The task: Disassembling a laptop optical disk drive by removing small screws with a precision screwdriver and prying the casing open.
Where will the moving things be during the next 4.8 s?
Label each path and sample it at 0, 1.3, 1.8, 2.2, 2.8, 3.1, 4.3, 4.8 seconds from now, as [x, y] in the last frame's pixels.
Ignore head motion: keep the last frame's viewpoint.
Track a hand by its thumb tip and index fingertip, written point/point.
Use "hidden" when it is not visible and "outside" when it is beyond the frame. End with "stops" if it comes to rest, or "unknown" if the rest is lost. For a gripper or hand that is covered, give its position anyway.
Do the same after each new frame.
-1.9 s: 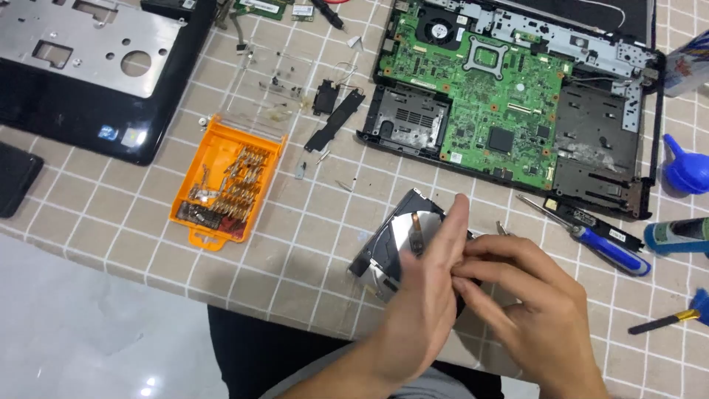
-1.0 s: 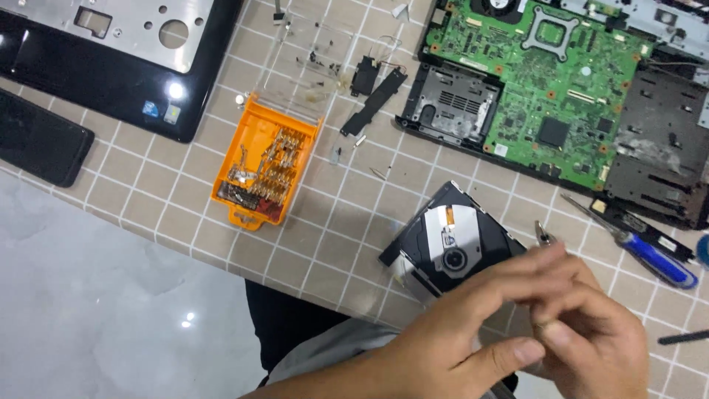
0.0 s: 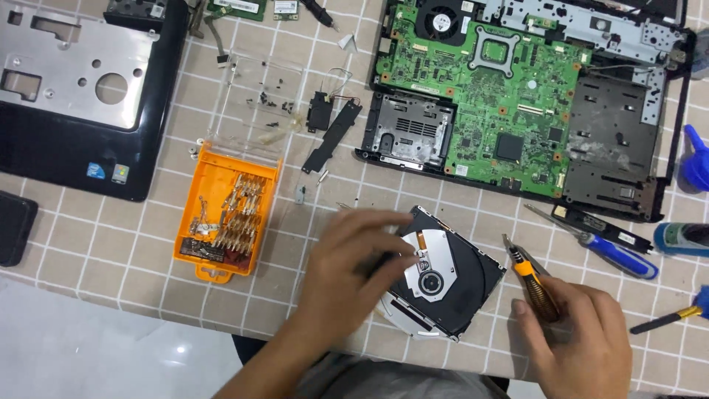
orange and black precision screwdriver: [533, 284] hidden hidden hidden [298, 286] [315, 282] [328, 289] [336, 283]
small silver screwdriver bit: [343, 206] [343, 206] [343, 206] [348, 221] [358, 252] [367, 252] [372, 248] [375, 243]
small silver screwdriver bit: [506, 239] hidden hidden hidden [366, 200] stops
left hand: [414, 255]/[409, 250] [311, 260]/[311, 254] [297, 259]/[302, 254] [295, 256]/[304, 248] [305, 264]/[313, 251] [312, 261]/[324, 253] [336, 253]/[331, 252] [345, 254]/[339, 236]
right hand: [522, 302]/[546, 279] [541, 225]/[526, 213] [364, 202]/[372, 173] [340, 220]/[334, 212] [340, 266]/[375, 204] [350, 262]/[379, 196] [362, 267]/[376, 197] [364, 263]/[377, 196]

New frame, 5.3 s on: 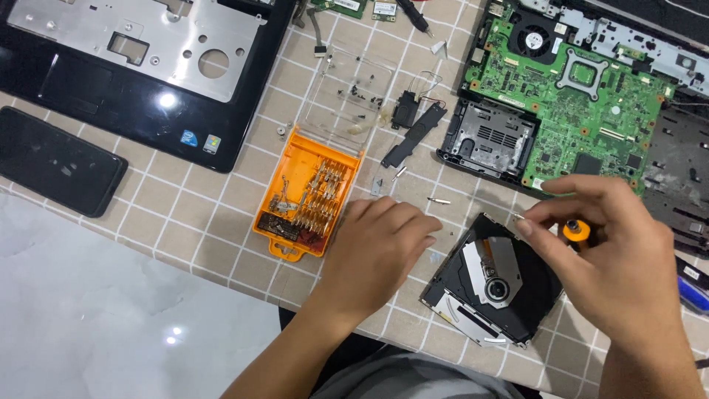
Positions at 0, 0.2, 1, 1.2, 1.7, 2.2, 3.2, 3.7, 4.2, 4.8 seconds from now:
orange and black precision screwdriver: [576, 232] [580, 248] [509, 265] [516, 264] [521, 267] [555, 262] [691, 324] [697, 312] [688, 301] [677, 297]
small silver screwdriver bit: [518, 218] [509, 232] [477, 244] [468, 247] [471, 250] [514, 232] [553, 268] [555, 267] [551, 262] [547, 259]
left hand: [431, 242]/[439, 226] [482, 252]/[490, 230] [457, 239]/[453, 229] [469, 247]/[461, 238] [482, 257]/[474, 246] [448, 236]/[456, 235] [523, 256]/[510, 233] [527, 263]/[513, 236] [525, 260]/[511, 235] [520, 256]/[511, 234]
right hand: [524, 224]/[550, 188] [524, 240]/[559, 197] [468, 272]/[475, 229] [473, 270]/[490, 247] [482, 279]/[494, 250] [538, 264]/[547, 235] [641, 311]/[645, 314] [673, 302]/outside [657, 289]/outside [648, 289]/outside

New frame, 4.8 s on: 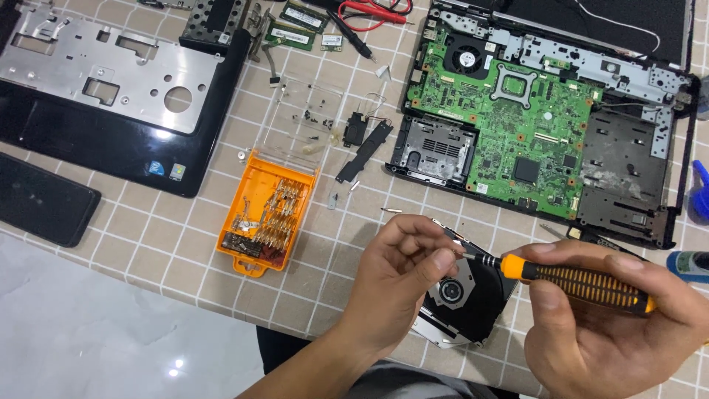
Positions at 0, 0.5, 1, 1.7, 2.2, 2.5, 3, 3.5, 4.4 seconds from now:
orange and black precision screwdriver: [566, 280] [564, 280] [518, 262] [471, 255] stops
small silver screwdriver bit: [469, 256] [467, 256] [448, 256] [422, 246] stops
left hand: [448, 256]/[441, 236] [451, 259]/[445, 240] [396, 250]/[395, 233] [407, 267]/[413, 231] stops
right hand: [545, 276]/[627, 269] [544, 275]/[621, 271] [507, 266]/[556, 247] [468, 262]/[496, 235] [460, 263]/[484, 237] stops

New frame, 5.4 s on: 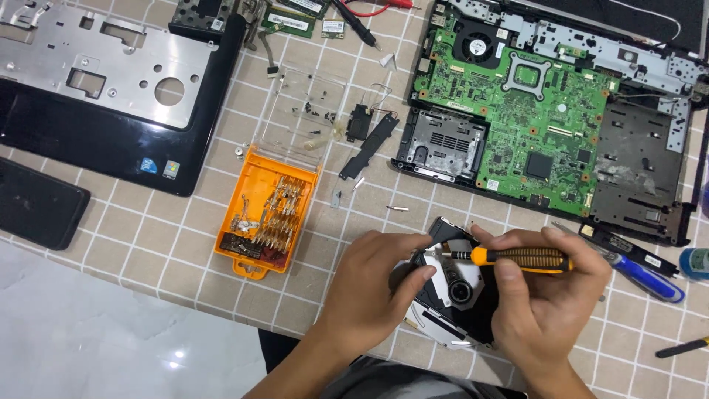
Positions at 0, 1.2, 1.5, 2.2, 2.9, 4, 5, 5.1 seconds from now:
orange and black precision screwdriver: [513, 258] [516, 271] [519, 271] [517, 271] [502, 279] [469, 284] stops
small silver screwdriver bit: [443, 255] [441, 263] [443, 264] [442, 263] [445, 251] [427, 250] stops
left hand: [430, 270]/[430, 241] [436, 265]/[432, 262] [437, 267]/[433, 261] [436, 268]/[431, 257] [417, 267]/[421, 235] stops
right hand: [510, 262]/[552, 237] [512, 272]/[558, 262] [514, 270]/[559, 262] [515, 272]/[556, 260] [491, 279]/[545, 282] [457, 286]/[494, 299] stops

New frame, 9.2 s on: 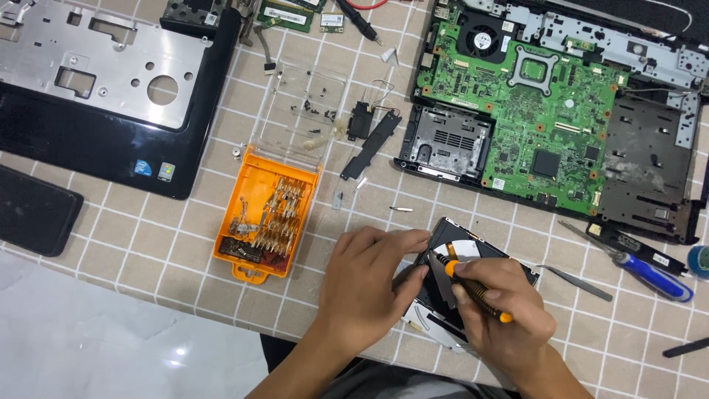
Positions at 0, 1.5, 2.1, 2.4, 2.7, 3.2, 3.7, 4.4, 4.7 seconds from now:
slim laptop optical disk drive: [461, 286] [461, 286] [461, 286] [461, 286] [461, 286] [461, 286] [461, 286] [482, 291] [539, 260]
orange and black precision screwdriver: [473, 288] [484, 289] [476, 288] [480, 289] [476, 288] [482, 290] [606, 281] [650, 290] [650, 290]
small silver screwdriver bit: [433, 253] [436, 253] [434, 252] [435, 252] [434, 252] [436, 254] [577, 235] [591, 240] [591, 240]
left hand: [422, 268]/[425, 237] [423, 268]/[426, 237] [423, 269]/[425, 238] [422, 268]/[425, 237] [423, 269]/[427, 236] [424, 268]/[425, 237] [423, 268]/[424, 236] [430, 273]/[433, 233] [415, 254]/[431, 222]
right hand: [460, 289]/[496, 302] [470, 289]/[513, 299] [463, 289]/[499, 301] [467, 289]/[505, 302] [463, 290]/[499, 298] [467, 291]/[508, 300] [598, 287]/[594, 293] [512, 326]/[550, 270] [562, 311]/[617, 277]

